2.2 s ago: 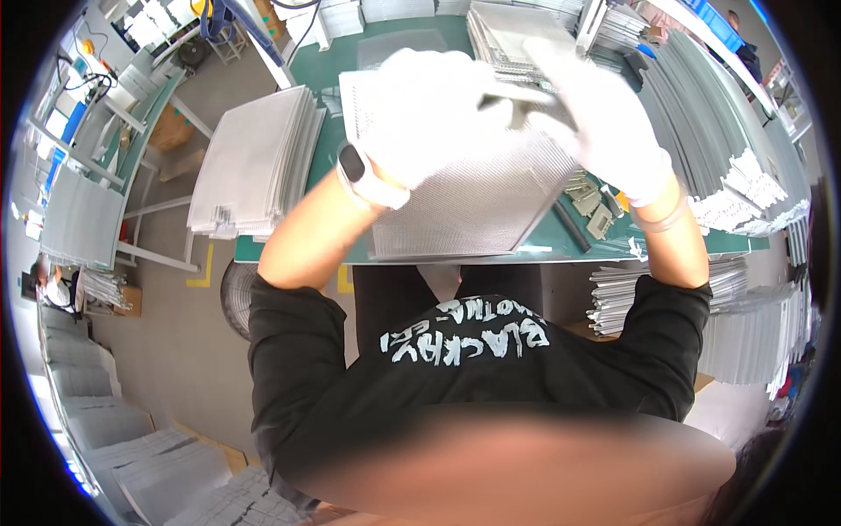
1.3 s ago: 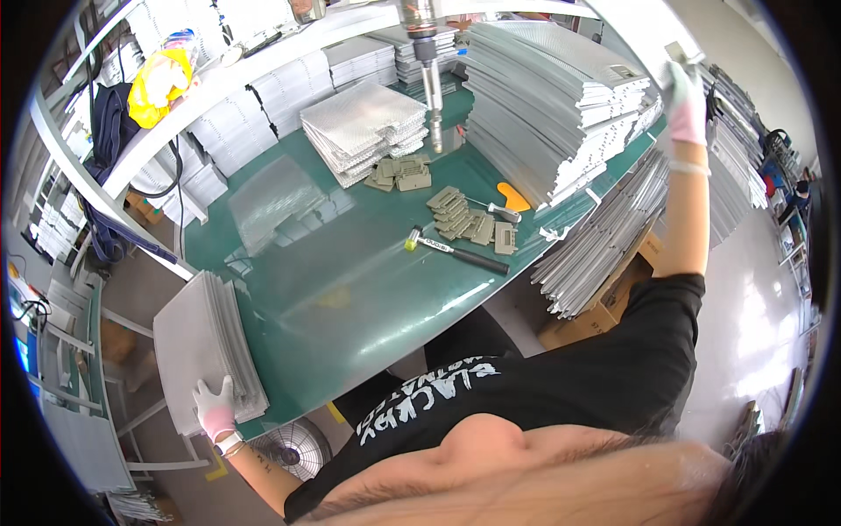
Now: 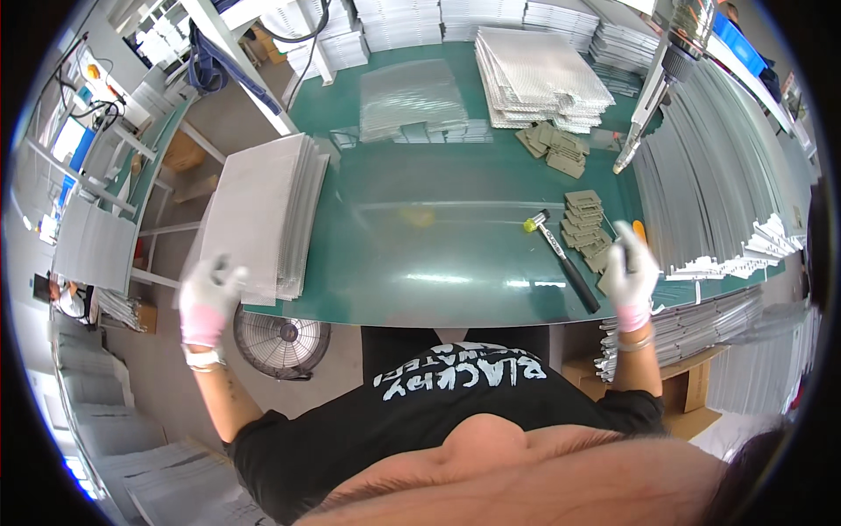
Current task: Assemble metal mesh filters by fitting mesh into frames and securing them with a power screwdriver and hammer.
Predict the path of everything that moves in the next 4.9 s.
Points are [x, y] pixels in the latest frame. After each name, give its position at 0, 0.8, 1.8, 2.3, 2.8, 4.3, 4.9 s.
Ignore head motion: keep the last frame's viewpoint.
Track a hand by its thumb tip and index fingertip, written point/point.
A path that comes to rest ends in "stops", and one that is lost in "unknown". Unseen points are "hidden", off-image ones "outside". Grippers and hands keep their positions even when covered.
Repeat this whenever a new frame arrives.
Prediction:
notched fine mesh sheet: [247, 217] [358, 228] [392, 223] [409, 224] [402, 226] [410, 220] [410, 220]
coarse see-through mesh sheet: [411, 99] [411, 99] [405, 93] [425, 182] [399, 220] [410, 217] [410, 217]
notched silver mesh sheet: [539, 66] [539, 66] [539, 66] [539, 66] [539, 66] [541, 66] [445, 93]
left hand: [242, 273]/[219, 251] [465, 287]/[455, 265] [339, 80]/[326, 70] [349, 200]/[343, 177] [371, 267]/[336, 242] [375, 258]/[356, 232] [424, 274]/[421, 237]
right hand: [618, 246]/[621, 222] [489, 255]/[484, 226] [470, 259]/[459, 257] [515, 222]/[511, 199] [467, 253]/[485, 204] [522, 95]/[555, 88] [517, 158]/[549, 121]

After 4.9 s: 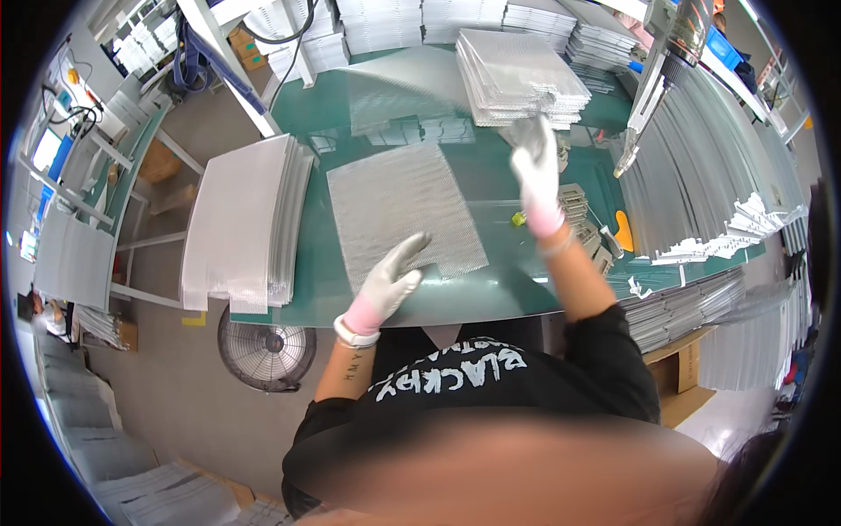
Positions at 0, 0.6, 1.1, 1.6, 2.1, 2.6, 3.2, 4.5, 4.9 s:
notched silver mesh sheet: [440, 89] [400, 197] [399, 214] [402, 213] [415, 245] [413, 247] [413, 254] [413, 254] [439, 276]
olive plastic handle insert: hidden hidden hidden hidden [562, 159] [458, 337] [443, 337] [445, 331] [482, 338]
left hand: [422, 269]/[417, 233] [372, 263]/[342, 233] [379, 269]/[350, 242] [380, 265]/[350, 238] [394, 310]/[374, 271] [402, 325]/[412, 323] [404, 335]/[417, 333] [427, 341]/[436, 331] [477, 317]/[479, 280]
right hand: [511, 152]/[540, 118] [479, 237]/[496, 184] [462, 243]/[471, 208] [469, 235]/[473, 213] [555, 161]/[560, 159] [467, 342]/[465, 323] [451, 338]/[439, 334] [440, 339]/[427, 354] [495, 324]/[487, 327]

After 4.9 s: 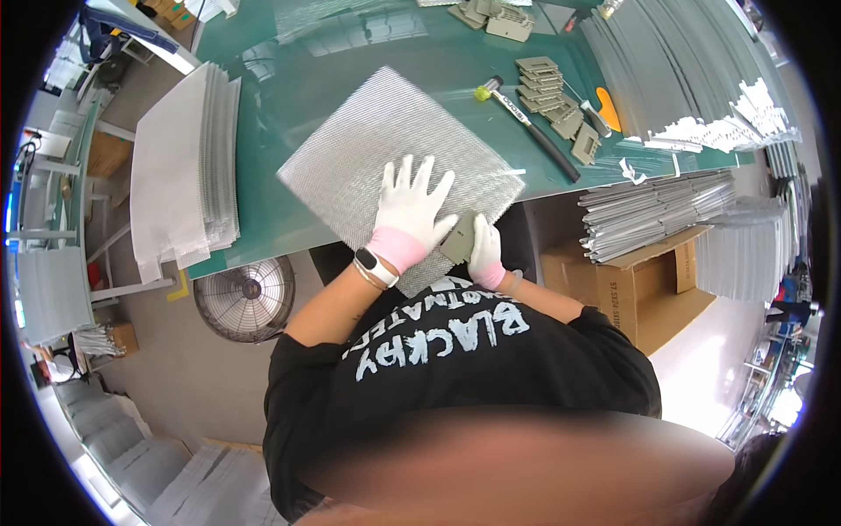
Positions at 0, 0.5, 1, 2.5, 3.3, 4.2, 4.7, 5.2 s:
notched silver mesh sheet: [397, 174] [393, 180] [396, 176] [375, 117] [375, 117] [336, 87] [347, 83] [340, 81]
olive plastic handle insert: [460, 238] [462, 238] [453, 240] [381, 181] [381, 181] [342, 146] [350, 136] [347, 132]
bendable aluminium frame strip: hidden hidden hidden [451, 257] [484, 230] [472, 219] [479, 221] [480, 224]
left hand: [449, 214]/[445, 171] [445, 223]/[437, 177] [442, 219]/[441, 179] [204, 283]/[247, 259] [405, 235]/[415, 221] [413, 115]/[419, 105] [422, 106]/[424, 98] [407, 97]/[413, 91]
right hand: [472, 220]/[464, 224] [462, 220]/[453, 229] [449, 222]/[441, 231] [628, 210]/[621, 208] [452, 129]/[445, 126] [458, 174]/[450, 144] stops

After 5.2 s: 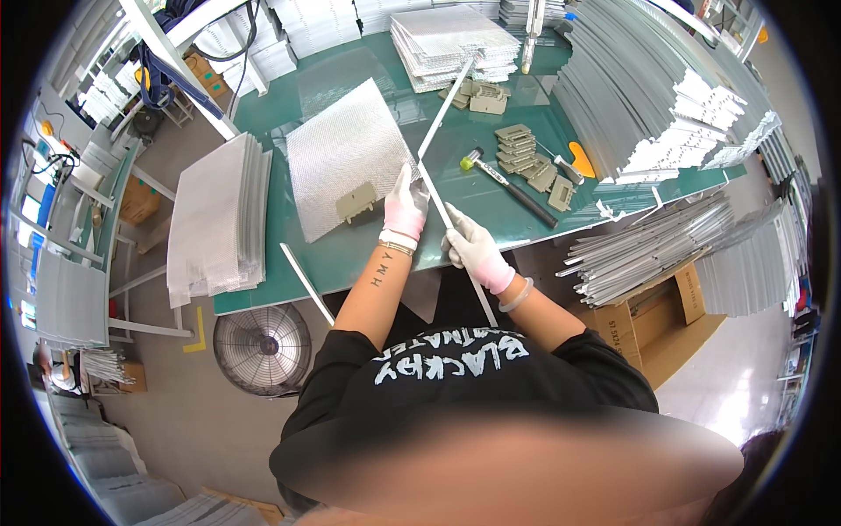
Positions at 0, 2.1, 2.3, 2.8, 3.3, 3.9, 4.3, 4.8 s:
notched silver mesh sheet: [350, 158] [335, 39] [332, 11] [362, 94] [372, 111] [385, 163] [378, 160] [421, 276]
olive plastic handle insert: [356, 201] [356, 155] [363, 112] [390, 183] [390, 186] [400, 223] [391, 208] [397, 216]
bendable aluminium frame strip: [470, 274] [486, 210] [472, 175] [486, 120] [475, 162] [493, 134] [478, 151] [490, 202]
left hand: [404, 170]/[409, 165] [242, 189]/[239, 170] [273, 139]/[264, 123] [329, 202]/[320, 186] [275, 159]/[263, 142] [315, 196]/[306, 180] [260, 164]/[255, 146] [360, 270]/[372, 244]
right hand: [449, 232]/[445, 207] [473, 113]/[490, 133] [460, 88]/[477, 100] [463, 159]/[459, 141] [477, 107]/[479, 108] [461, 160]/[459, 143] [472, 93]/[462, 76] [558, 258]/[523, 242]

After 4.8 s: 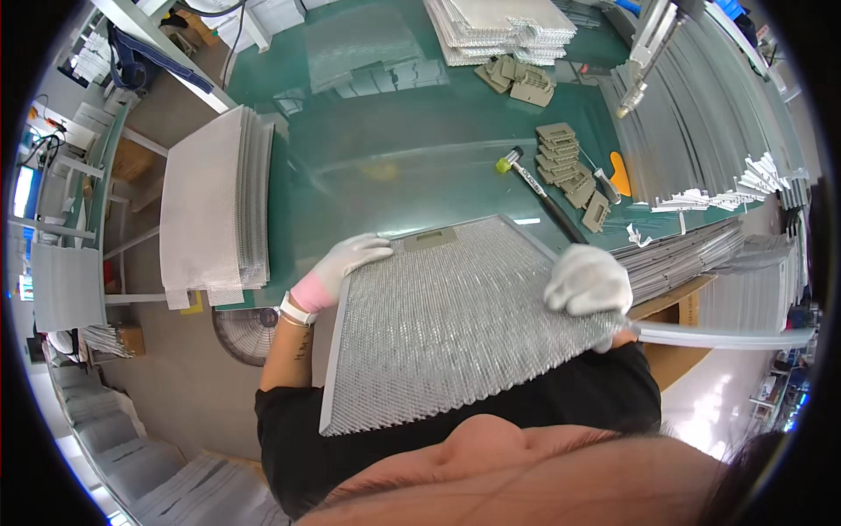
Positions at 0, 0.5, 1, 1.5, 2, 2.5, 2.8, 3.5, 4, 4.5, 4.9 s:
notched silver mesh sheet: [453, 316] [446, 319] [402, 152] [400, 146] [411, 166] [417, 171] [401, 188] [383, 211] [377, 197] [383, 205] [303, 162]
olive plastic handle insert: [430, 239] [429, 235] [422, 224] [423, 222] [423, 220] [427, 231] [426, 241] [401, 269] [397, 263] [401, 265] [279, 245]
bendable aluminium frame strip: [539, 246] [540, 250] [533, 134] [529, 126] [535, 166] [537, 176] [542, 188] [522, 228] [524, 216] [522, 224] [410, 169]
left hand: [378, 282]/[394, 253] [345, 258]/[357, 240] [268, 154]/[261, 147] [273, 127]/[265, 155] [274, 174]/[263, 159] [273, 174]/[261, 156] [282, 183]/[270, 162] [297, 174]/[213, 165] [276, 156]/[237, 137] [280, 163]/[248, 142] [205, 123]/[192, 90]
right hand: [602, 350]/[571, 314] [581, 352]/[569, 328] [469, 206]/[503, 161] [493, 208]/[501, 177] [550, 100]/[550, 89] [536, 131]/[530, 64] [536, 129]/[493, 107] [474, 155]/[395, 136] [463, 138]/[378, 111] [465, 157]/[398, 133] [553, 210]/[551, 195]

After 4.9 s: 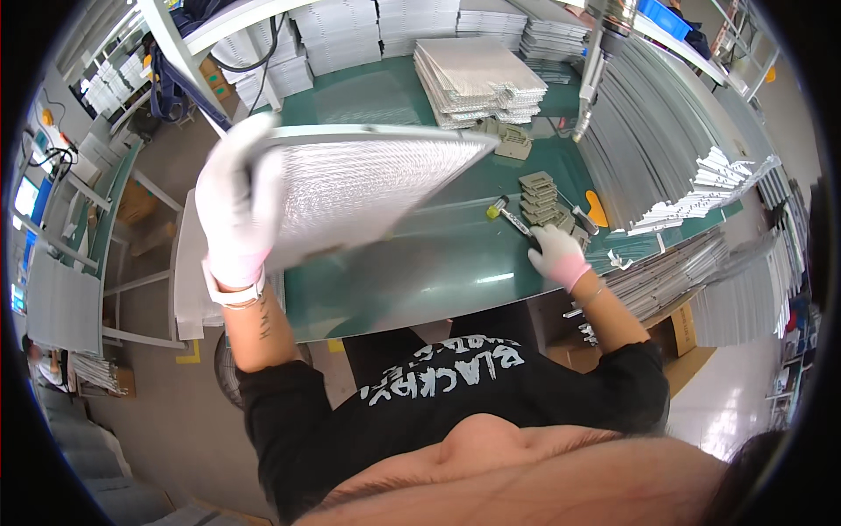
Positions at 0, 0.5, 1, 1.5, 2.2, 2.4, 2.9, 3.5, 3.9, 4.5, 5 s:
notched silver mesh sheet: [348, 188] [365, 207] [369, 207] [371, 207] [369, 206] [370, 204] [370, 203] [368, 205] [374, 225] [380, 247] [385, 262]
olive plastic handle insert: [325, 252] [311, 229] [303, 213] [306, 215] [304, 210] [306, 210] [304, 207] [309, 201] [319, 204] [331, 207] [339, 210]
bendable aluminium frame strip: [427, 195] [370, 171] [371, 166] [372, 173] [371, 171] [374, 168] [373, 166] [316, 159] [359, 181] [408, 206] [440, 224]
black-handled mallet with yellow tip: [528, 233] [571, 232] [587, 171] [531, 231] [536, 216] stops
power screwdriver with screw feeder: [608, 36] [608, 36] [608, 36] [608, 36] [595, 47] [575, 50] [542, 52] [506, 70] [482, 85] [502, 97] [608, 86]
left hand: [271, 150]/[269, 121] [485, 204]/[487, 163] [496, 184]/[473, 180] [504, 187]/[479, 179] [495, 191]/[478, 188] [506, 186]/[482, 187] [499, 178]/[491, 175] [498, 186]/[499, 173] [498, 191]/[490, 193] [485, 205]/[486, 180] [414, 359]/[397, 359]
right hand: [539, 246]/[535, 233] [577, 257]/[568, 227] [606, 222]/[600, 175] [540, 250]/[537, 215] outside outside outside outside [450, 10]/[405, 17] [523, 18]/[481, 4] outside

